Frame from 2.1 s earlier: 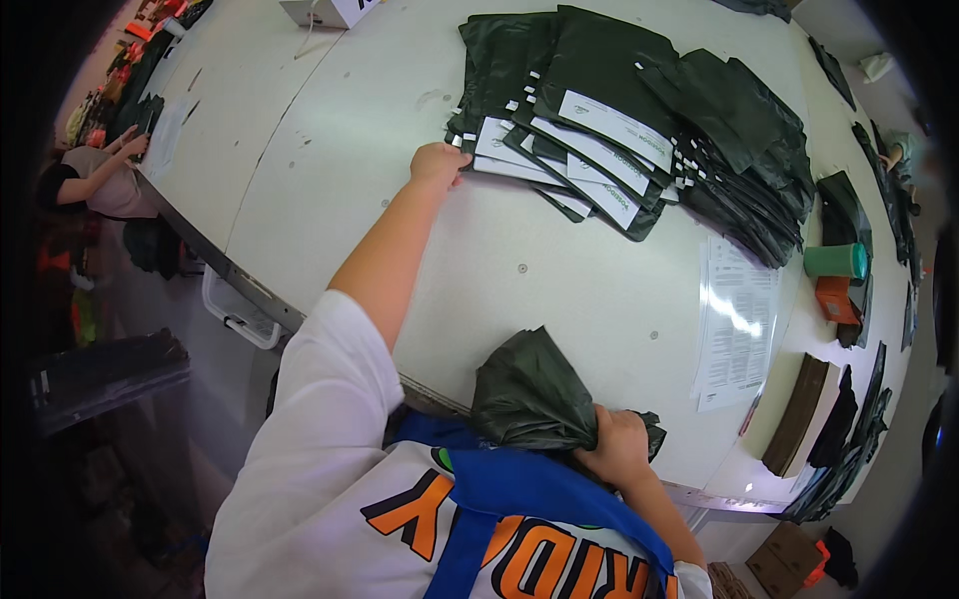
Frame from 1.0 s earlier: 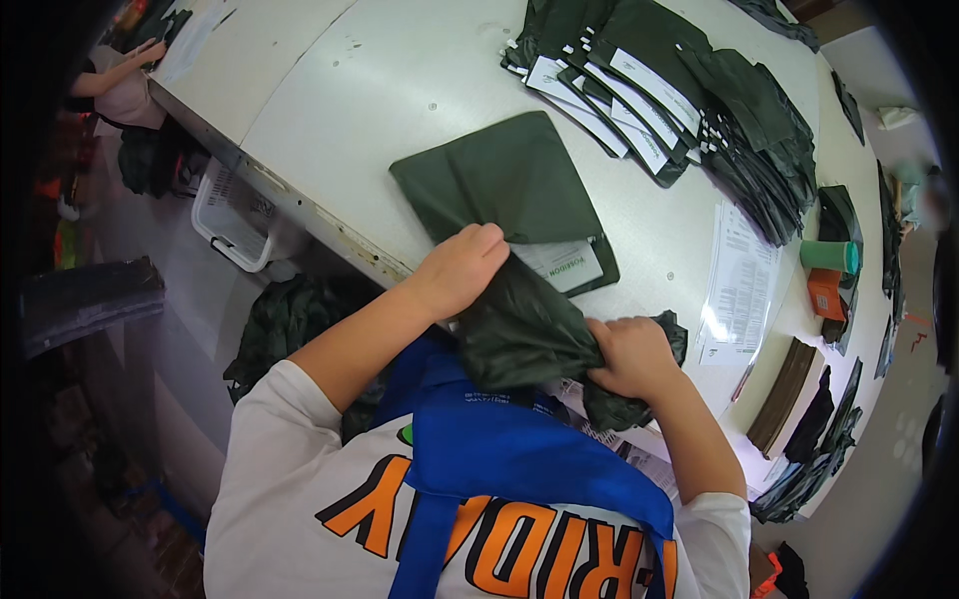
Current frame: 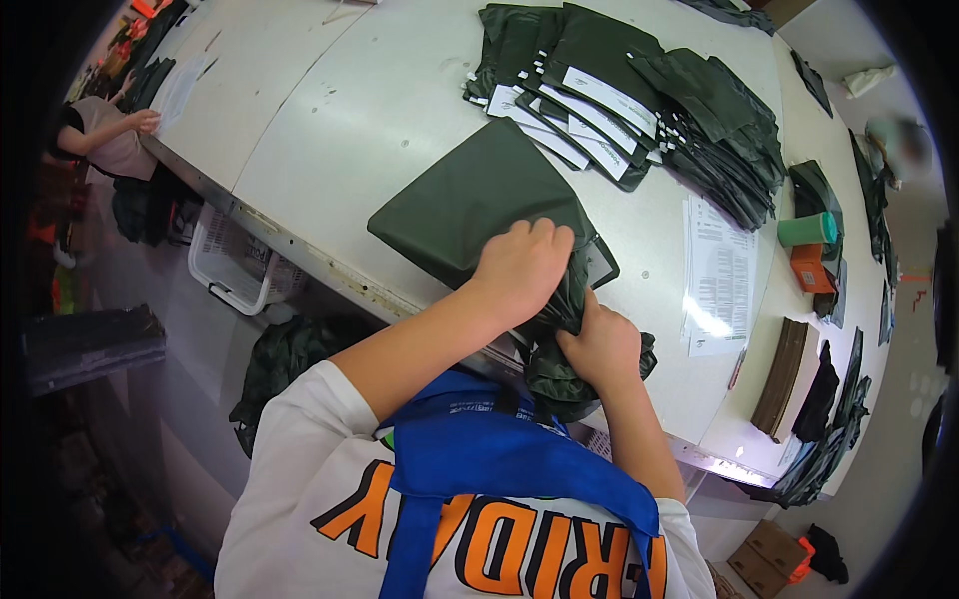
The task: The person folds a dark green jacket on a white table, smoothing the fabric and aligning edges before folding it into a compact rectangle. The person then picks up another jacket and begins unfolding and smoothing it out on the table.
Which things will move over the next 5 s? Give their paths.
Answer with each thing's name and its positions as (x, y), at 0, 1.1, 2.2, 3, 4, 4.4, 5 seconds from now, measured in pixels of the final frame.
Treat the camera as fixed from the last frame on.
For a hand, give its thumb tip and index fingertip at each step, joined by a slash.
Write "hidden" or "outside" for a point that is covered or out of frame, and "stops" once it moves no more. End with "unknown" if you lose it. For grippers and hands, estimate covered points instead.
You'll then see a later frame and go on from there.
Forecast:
folded dark green jacket: (566, 352) (581, 348) (551, 358) (533, 345) (543, 378) (562, 288) (556, 299)
dark green zip pouch with printed card: (479, 207) (597, 260) (573, 249) (568, 243) (561, 278) (624, 263) (589, 359)
left hand: (555, 269)/(557, 256) (518, 358)/(538, 336) (521, 340)/(530, 295) (519, 332)/(526, 298) (498, 354)/(501, 311) (520, 237)/(540, 239) (567, 287)/(554, 275)
right hand: (565, 336)/(586, 298) (612, 297)/(615, 295) (590, 306)/(591, 298) (534, 260)/(553, 236) (602, 336)/(604, 341) (640, 329)/(635, 324) (587, 278)/(607, 244)

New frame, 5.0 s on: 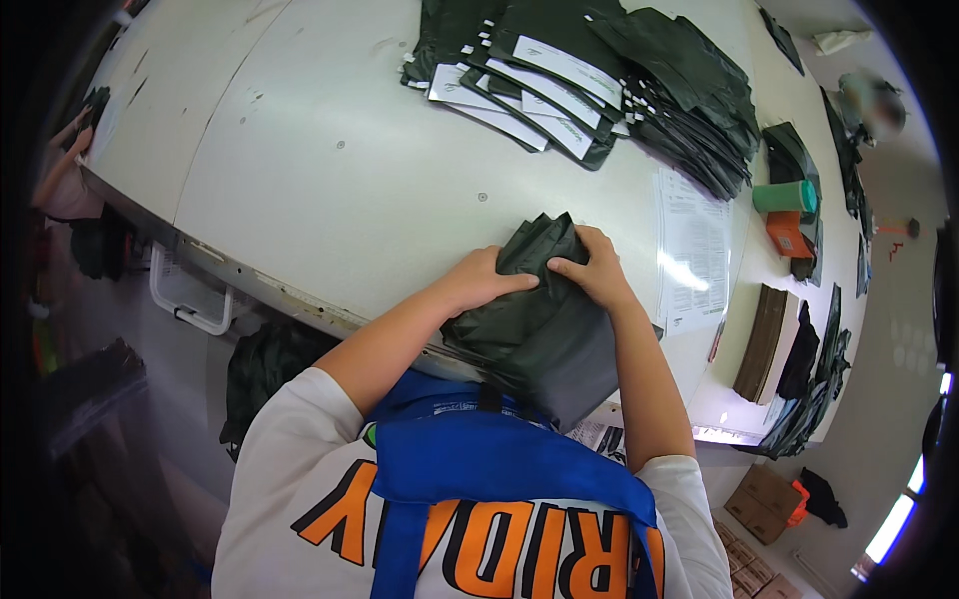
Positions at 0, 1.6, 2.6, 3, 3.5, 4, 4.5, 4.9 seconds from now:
folded dark green jacket: (521, 297) (559, 326) (562, 345) (548, 352) (536, 362) (536, 351) (564, 318) (576, 309)
dark green zip pouch with printed card: (562, 356) (592, 368) (604, 382) (597, 384) (591, 361) (586, 343) (614, 333) (616, 323)
left hand: (532, 286)/(517, 270) (580, 324)/(570, 306) (548, 323)/(549, 315) (557, 282)/(551, 280) (548, 291)/(542, 289) (516, 312)/(519, 298) (532, 309)/(540, 305) (537, 328)/(531, 322)
right hand: (553, 271)/(571, 229) (601, 326)/(609, 264) (630, 355)/(613, 286) (594, 314)/(593, 292) (566, 297)/(583, 289) (568, 277)/(576, 267) (528, 376)/(581, 334) (578, 328)/(600, 308)

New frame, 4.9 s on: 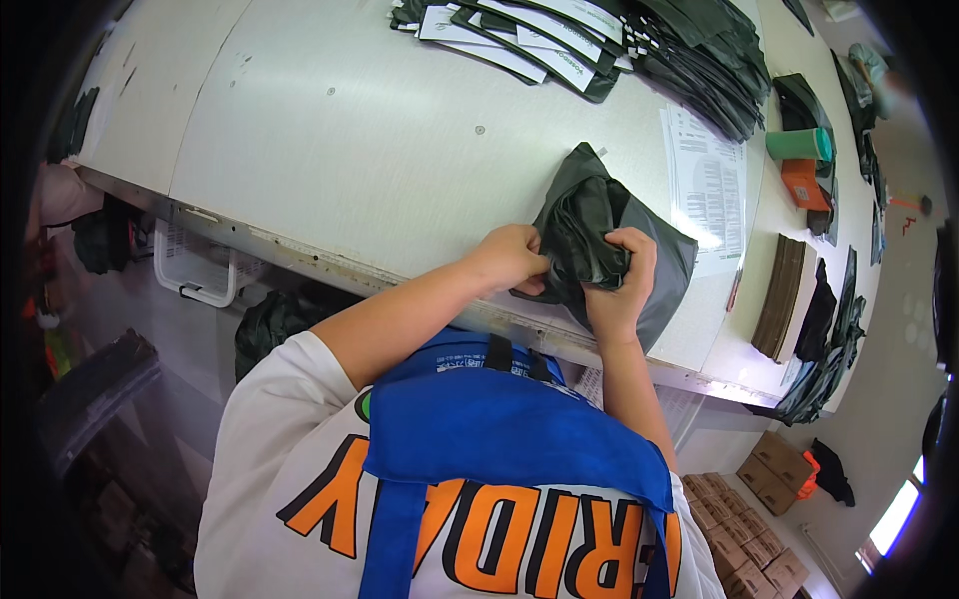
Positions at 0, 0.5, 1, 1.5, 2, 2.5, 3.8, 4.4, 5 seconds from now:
folded dark green jacket: (584, 240) (597, 212) (592, 213) (554, 215) (553, 209) (546, 188) hidden hidden hidden
dark green zip pouch with printed card: (629, 258) (623, 251) (612, 247) (595, 250) (592, 247) (582, 246) (597, 244) (591, 251) (598, 234)
left hand: (544, 266)/(537, 259) (535, 271)/(522, 271) (532, 276)/(518, 275) (507, 259)/(499, 245) (508, 260)/(501, 252) (515, 213)/(506, 190) (559, 223)/(551, 220) (547, 206)/(541, 207) (525, 256)/(518, 247)
right hand: (588, 262)/(611, 237) (552, 273)/(551, 245) (537, 284)/(549, 249) (532, 261)/(557, 244) (534, 285)/(529, 256) (543, 210)/(569, 189) (536, 264)/(551, 224) (522, 322)/(517, 311) (534, 273)/(546, 272)

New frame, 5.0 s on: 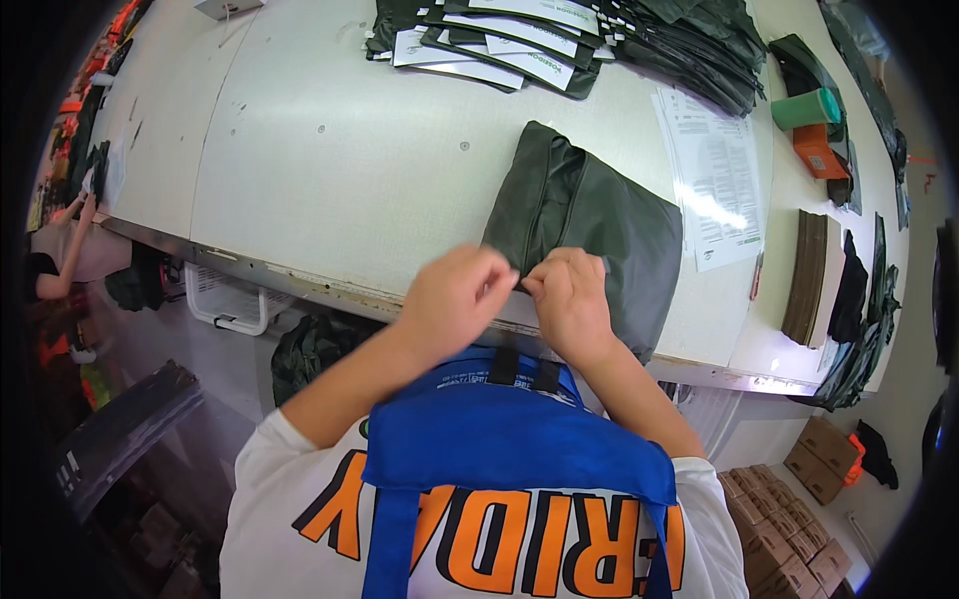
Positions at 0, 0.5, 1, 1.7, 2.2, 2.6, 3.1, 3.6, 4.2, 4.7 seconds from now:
dark green zip pouch with printed card: (587, 237) (567, 231) (548, 255) (657, 472) (725, 413) hidden hidden hidden hidden hidden
loose dark green hooded jacket: hidden hidden hidden hidden hidden hidden (345, 384) (337, 376) (201, 516) (162, 548)
left hand: (513, 269)/(505, 261) (504, 288)/(489, 288) (479, 312)/(465, 296) (591, 533)/(643, 516) (625, 447)/(641, 424) (493, 393)/(492, 371) (399, 403)/(367, 390) (367, 398)/(363, 392) (216, 571)/(188, 554) unknown
right hand: (526, 284)/(536, 283) (526, 237)/(534, 231) (554, 194)/(569, 183) (648, 518)/(675, 508) (721, 455)/(718, 464) (653, 402)/(656, 397) (592, 379)/(593, 360) (525, 359)/(528, 346) (336, 453)/(312, 395) (134, 386)/(118, 393)

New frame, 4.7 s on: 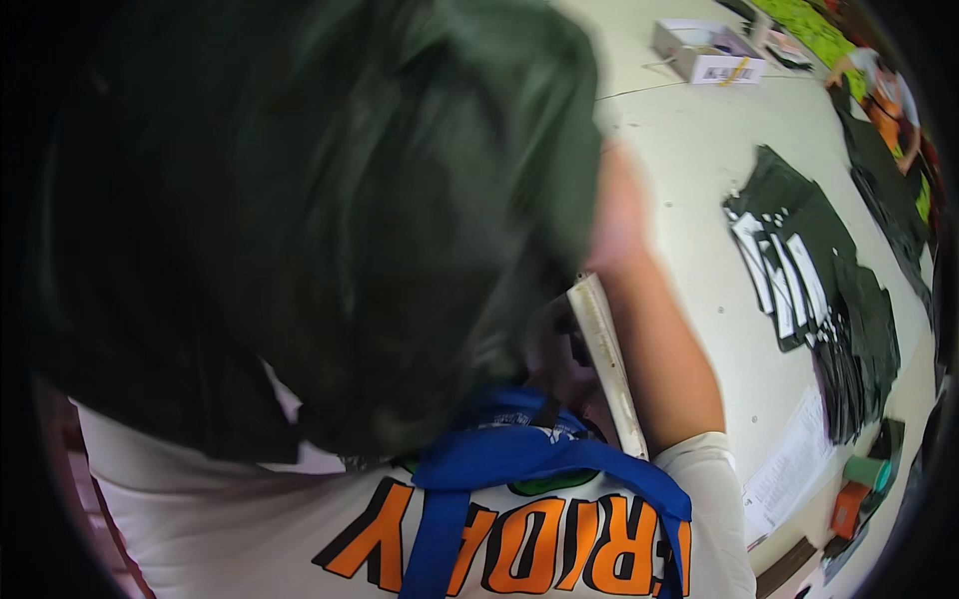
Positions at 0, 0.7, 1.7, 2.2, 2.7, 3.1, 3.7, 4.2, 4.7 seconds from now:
loose dark green hooded jacket: (330, 210) (738, 294) (764, 295) (736, 296) (911, 323) (772, 244) (763, 238) (754, 241) (762, 260)
left hand: (102, 205)/(96, 133) (752, 264)/(775, 188) (602, 359)/(610, 307) (568, 313)/(594, 287) unknown
right hand: (554, 164)/(526, 138) (841, 375)/(829, 377) (896, 308)/(913, 313) (841, 257)/(849, 249) (908, 437)/(899, 420) (705, 383)/(726, 364) (705, 421)/(726, 418) (710, 415)/(723, 411) (732, 417)/(754, 401)

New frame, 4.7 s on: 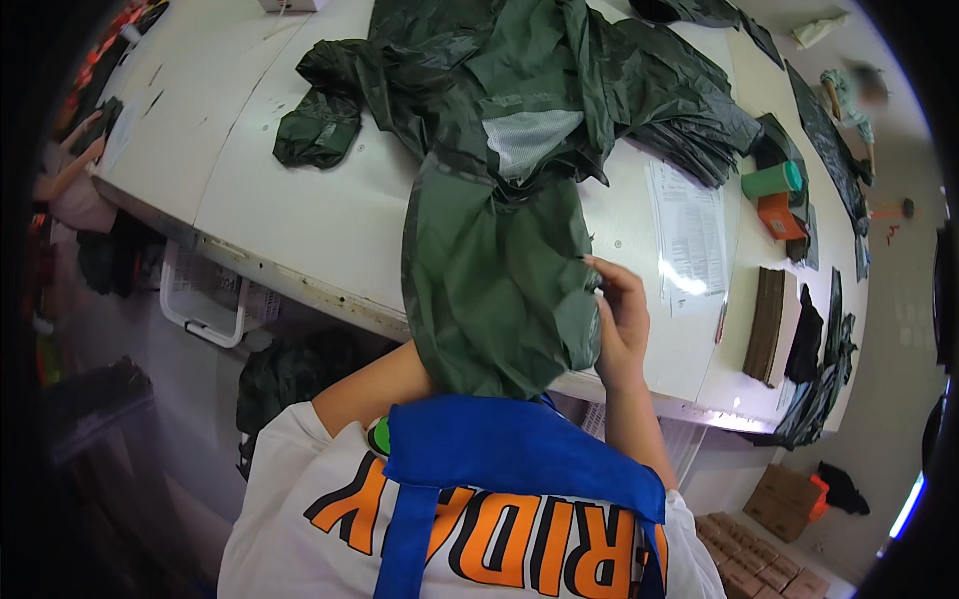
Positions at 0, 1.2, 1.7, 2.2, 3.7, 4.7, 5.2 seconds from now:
loose dark green hooded jacket: (491, 120) (525, 158) (540, 176) (538, 178) (523, 179) (525, 180) (508, 177)
left hand: (544, 312)/(557, 275) (479, 333)/(490, 321) (492, 331)/(479, 331) (471, 337)/(452, 341) (543, 361)/(563, 293) (565, 339)/(576, 304) (529, 343)/(542, 313)
right hand: (589, 295)/(601, 264) (671, 308)/(665, 303) (594, 342)/(594, 318) (591, 394)/(581, 386) (620, 260)/(649, 239) (587, 335)/(571, 307) (574, 324)/(580, 318)

